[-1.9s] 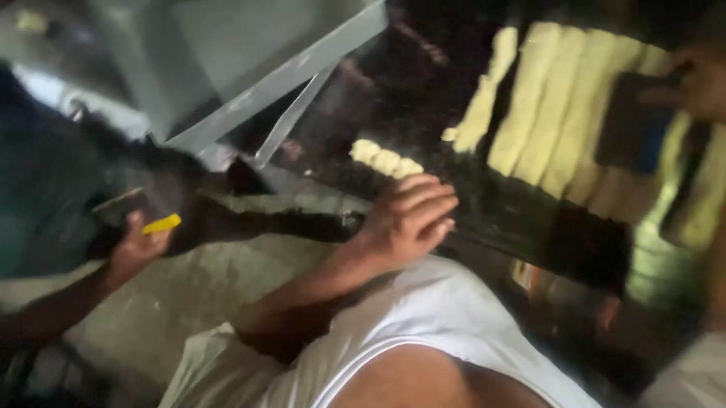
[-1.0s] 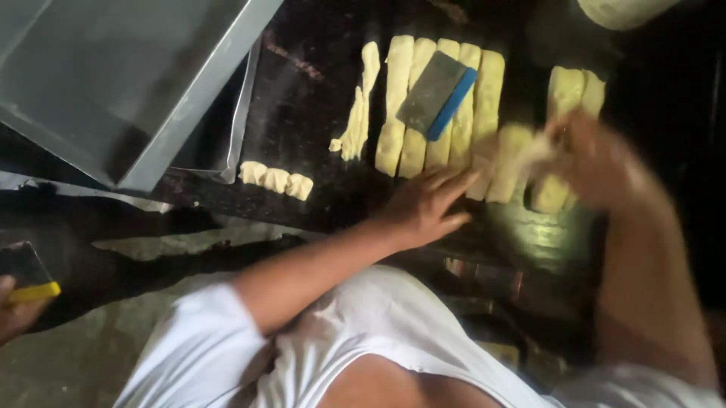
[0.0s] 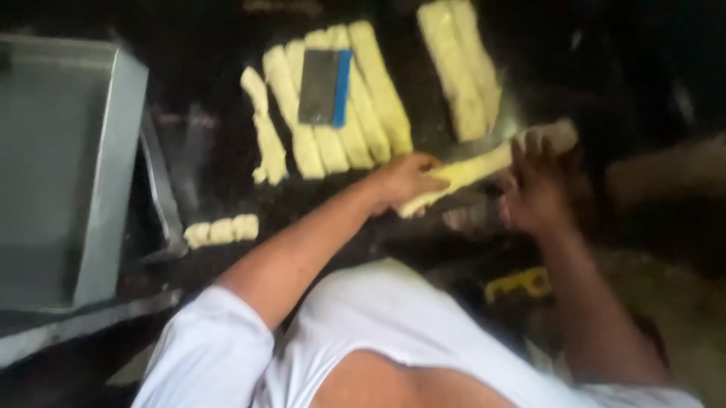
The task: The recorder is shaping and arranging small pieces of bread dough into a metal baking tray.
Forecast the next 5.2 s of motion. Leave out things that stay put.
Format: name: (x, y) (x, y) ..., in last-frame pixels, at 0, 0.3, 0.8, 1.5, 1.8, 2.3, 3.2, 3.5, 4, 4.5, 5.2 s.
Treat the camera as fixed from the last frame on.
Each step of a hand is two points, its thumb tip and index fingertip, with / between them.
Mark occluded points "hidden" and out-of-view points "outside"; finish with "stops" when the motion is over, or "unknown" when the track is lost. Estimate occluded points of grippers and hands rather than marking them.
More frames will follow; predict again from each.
blue-handled dough scraper: (324, 87) (324, 87) (324, 87) (324, 87) (324, 87) (324, 87) (364, 70) (369, 62) (404, 187) (479, 160) (596, 94)
long dough strip: (488, 165) (495, 160) (515, 149) (515, 144) (523, 137) (505, 137) (493, 149) stops
left hand: (445, 190)/(441, 181) (440, 181)/(438, 181) (433, 181)/(431, 173) (419, 187)/(409, 180) (411, 192)/(398, 162) (365, 190)/(365, 189) (329, 225)/(329, 211) (326, 222)/(321, 208) (350, 207)/(339, 206) (358, 200)/(353, 201) (380, 185)/(375, 183)
right hand: (506, 176)/(515, 142) (488, 180)/(499, 146) (456, 192)/(464, 154) (423, 206)/(424, 173) (404, 220)/(404, 190) (368, 234)/(367, 194) (386, 75)/(399, 38) (380, 67)/(399, 13) (418, 172)/(430, 183) (482, 147)/(493, 133) (608, 84)/(616, 73)

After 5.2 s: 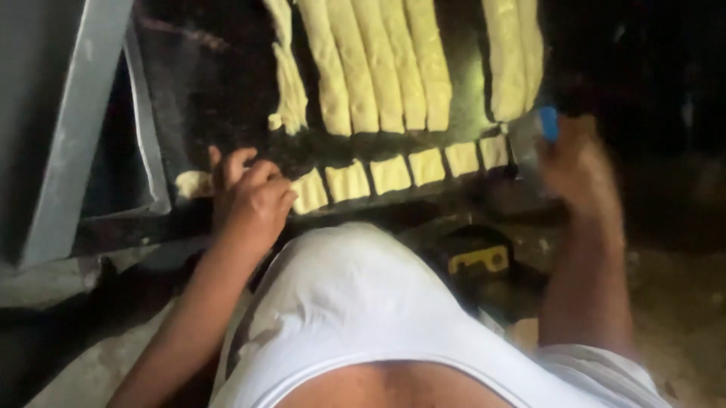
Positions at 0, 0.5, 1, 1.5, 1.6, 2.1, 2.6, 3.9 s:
blue-handled dough scraper: (532, 147) (593, 126) (366, 79) stops
row of small dough rolls: (204, 184) (204, 184) (204, 184) (223, 202) (214, 204) (120, 148) (19, 222) outside
small dough piece: (309, 192) (304, 193) (284, 218) (190, 236) (171, 235) (29, 263) (50, 270) (243, 100)
left hand: (299, 196)/(293, 192) (304, 202)/(295, 193) (259, 230)/(250, 224) (142, 269)/(123, 275) (111, 277)/(87, 282) outside outside (217, 119)/(214, 107)
right hand: (545, 139)/(554, 131) (608, 120)/(633, 102) (341, 149)/(338, 131) (207, 211)/(209, 180) (174, 214)/(171, 181) (2, 171)/(34, 142) outside (230, 142)/(234, 130)

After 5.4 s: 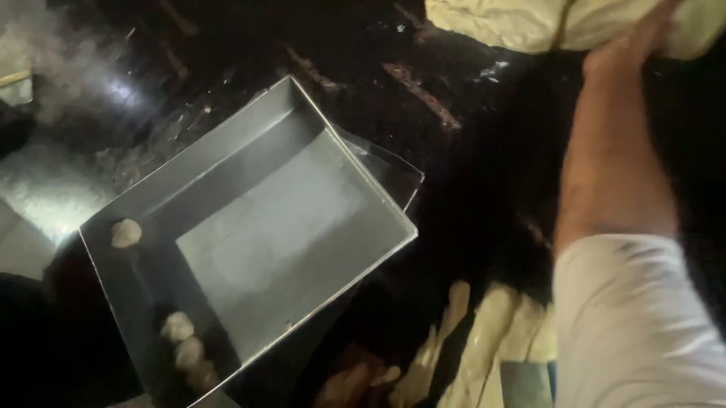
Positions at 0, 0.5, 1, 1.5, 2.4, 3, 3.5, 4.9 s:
small dough piece: hidden (404, 399) outside outside outside outside outside outside
large dough lump: (664, 25) (480, 47) (144, 86) (26, 354) stops

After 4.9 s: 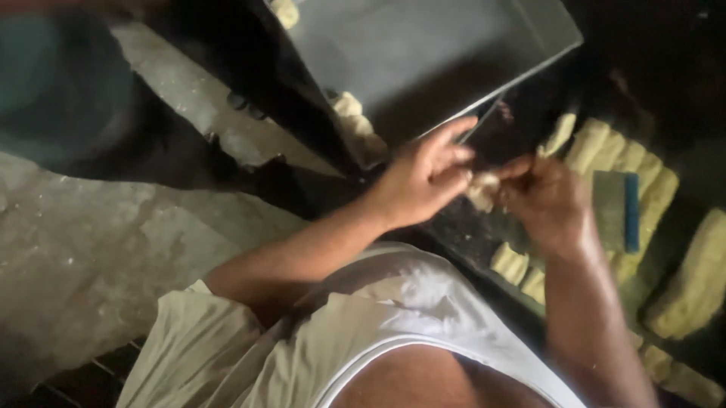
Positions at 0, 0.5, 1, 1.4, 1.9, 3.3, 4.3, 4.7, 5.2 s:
small dough piece: (483, 189) (403, 124) (407, 124) (405, 121) stops
small dough piece: (509, 263) (509, 263) (509, 263) (509, 263) (488, 233) (497, 203) (504, 224) (529, 232) (515, 204)
left hand: (462, 175)/(465, 123) (391, 97)/(398, 96) (403, 135)/(415, 131) (420, 123)/(424, 110) (481, 239)/(483, 230) (493, 208)/(496, 197) (500, 219)/(506, 213) (516, 238)/(510, 225) (513, 215)/(515, 201)
right hand: (492, 189)/(494, 177) (485, 116)/(475, 96) (565, 227)/(558, 220) (534, 251)/(536, 240) (504, 227)/(503, 218) (493, 240)/(492, 227) (500, 252)/(503, 236) (528, 235)/(532, 226) (512, 236)/(514, 239)

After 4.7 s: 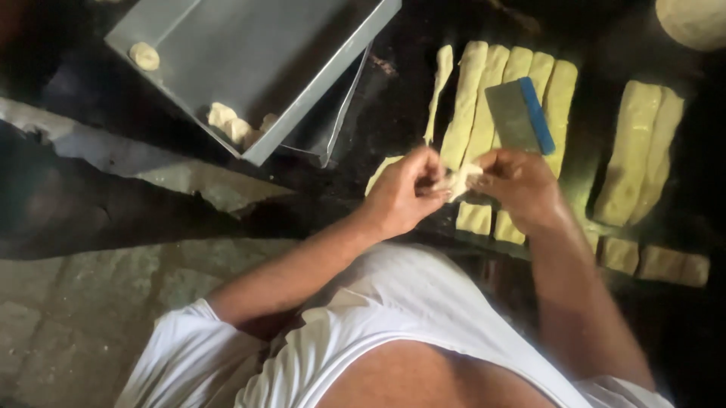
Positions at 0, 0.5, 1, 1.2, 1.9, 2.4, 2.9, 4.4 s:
small dough piece: (459, 181) (424, 163) (388, 158) (362, 142) (203, 100) (281, 112) hidden (270, 98)
small dough piece: (474, 218) (474, 218) (474, 218) (474, 218) (474, 218) (474, 218) (474, 218) (441, 172)
left hand: (449, 193)/(439, 182) (438, 171)/(439, 156) (402, 157)/(407, 144) (386, 152)/(392, 138) (260, 84)/(251, 67) (320, 111)/(323, 101) (311, 109)/(314, 102) (445, 191)/(443, 181)
right hand: (470, 181)/(472, 171) (445, 193)/(443, 195) (422, 198)/(431, 154) (406, 176)/(402, 168) (320, 71)/(326, 65) (437, 125)/(433, 122) (553, 183)/(549, 180) (460, 173)/(468, 166)

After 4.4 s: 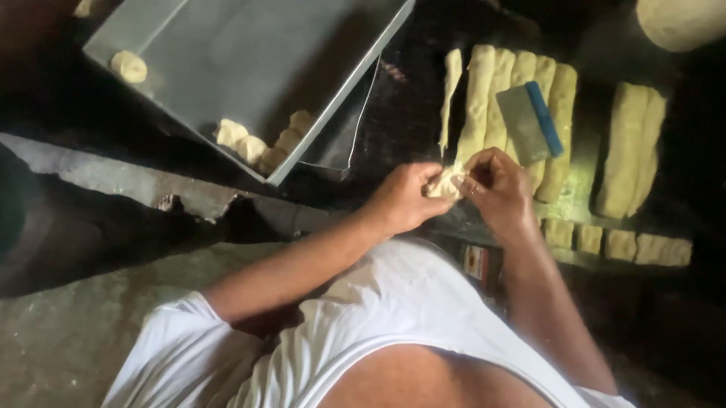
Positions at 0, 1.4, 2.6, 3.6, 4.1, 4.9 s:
small dough piece: (449, 184) (439, 175) (435, 164) (438, 205) (307, 121) (301, 116)
left hand: (453, 203)/(449, 192) (441, 183)/(449, 172) (439, 165)/(443, 154) (304, 135)/(304, 113) (292, 112)/(281, 104) (321, 123)/(333, 111)
right hand: (463, 182)/(470, 174) (442, 210)/(452, 196) (448, 195)/(446, 182) (438, 205)/(443, 189) (340, 119)/(333, 114) (509, 207)/(508, 199)

